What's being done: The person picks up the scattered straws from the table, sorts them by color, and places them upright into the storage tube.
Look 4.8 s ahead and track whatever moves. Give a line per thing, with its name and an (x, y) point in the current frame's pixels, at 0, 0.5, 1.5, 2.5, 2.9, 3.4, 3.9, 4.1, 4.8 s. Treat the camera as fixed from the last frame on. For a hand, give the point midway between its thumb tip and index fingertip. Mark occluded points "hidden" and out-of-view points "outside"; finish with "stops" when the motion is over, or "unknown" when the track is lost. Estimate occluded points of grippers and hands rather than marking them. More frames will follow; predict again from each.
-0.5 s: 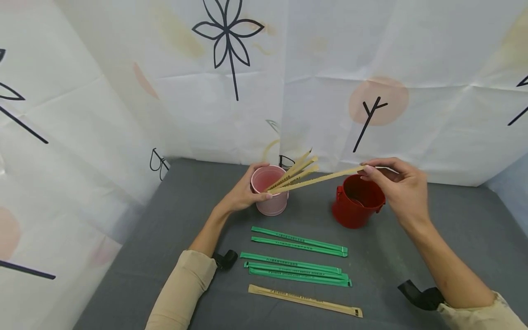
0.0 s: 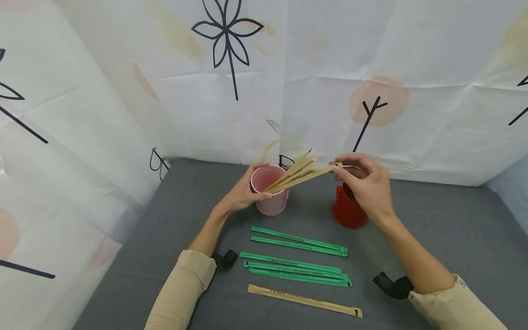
tan paper-wrapped straw: (302, 180) (290, 182) stops
tan paper-wrapped straw: (305, 300) (305, 300) (305, 300) (305, 300) (305, 300) (304, 302) (304, 302) (307, 295) (310, 283)
right hand: (336, 166) (315, 170) (333, 207) (337, 276) (341, 300) (336, 314) (335, 310) (339, 304) (347, 282)

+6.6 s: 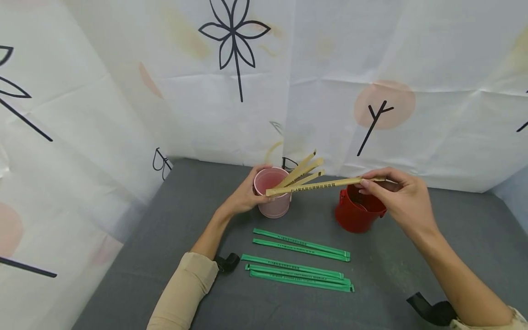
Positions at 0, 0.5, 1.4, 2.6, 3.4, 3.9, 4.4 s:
tan paper-wrapped straw: (326, 185) (321, 182) (296, 181) stops
left hand: (271, 183) (271, 183) (272, 183) (257, 191) (260, 225) (266, 234) (269, 237)
right hand: (363, 182) (352, 171) (314, 172) (328, 179) (369, 187) (376, 190) (376, 193)

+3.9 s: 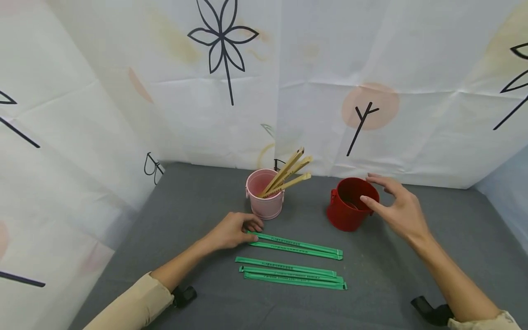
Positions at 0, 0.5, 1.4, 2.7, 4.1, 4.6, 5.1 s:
green paper-wrapped straw: (295, 242) (295, 243) (294, 237) (289, 222) (311, 192) (327, 190) (335, 190)
left hand: (259, 235) (262, 238) (261, 234) (263, 214) (279, 185) (300, 181) (319, 176)

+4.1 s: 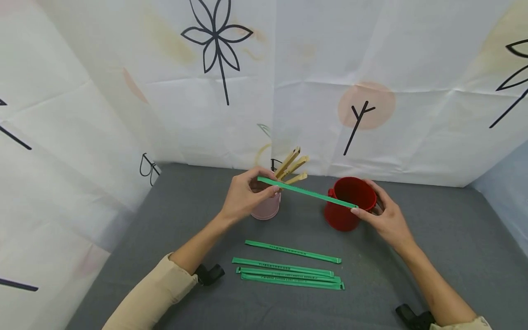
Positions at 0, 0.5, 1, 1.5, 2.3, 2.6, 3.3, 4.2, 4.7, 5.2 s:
green paper-wrapped straw: (308, 192) (323, 190) (332, 190) (337, 191) stops
left hand: (275, 186) (296, 182) (315, 176) (324, 177) (310, 195) (302, 210) (276, 234) (259, 246) (257, 246) (258, 241)

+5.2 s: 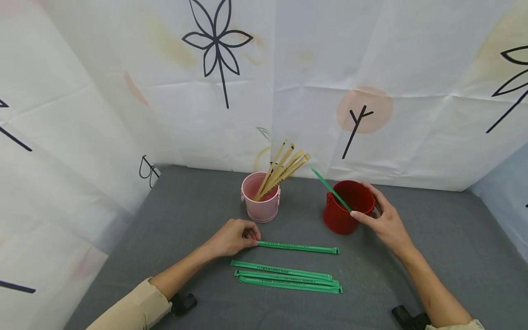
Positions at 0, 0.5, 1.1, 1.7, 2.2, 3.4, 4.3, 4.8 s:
green paper-wrapped straw: (292, 247) (285, 240) (286, 235) (288, 233) (293, 217) (308, 190) (328, 194) (333, 195)
left hand: (256, 244) (252, 238) (255, 229) (255, 221) (256, 206) (276, 175) (302, 177) (310, 178)

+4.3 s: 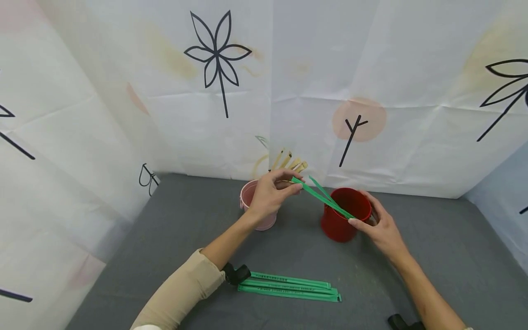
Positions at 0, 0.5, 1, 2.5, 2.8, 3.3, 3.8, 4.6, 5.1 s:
left hand: (300, 184) (307, 184) (315, 185) (281, 227) (270, 238) (257, 248) (248, 257) (238, 272) (241, 271)

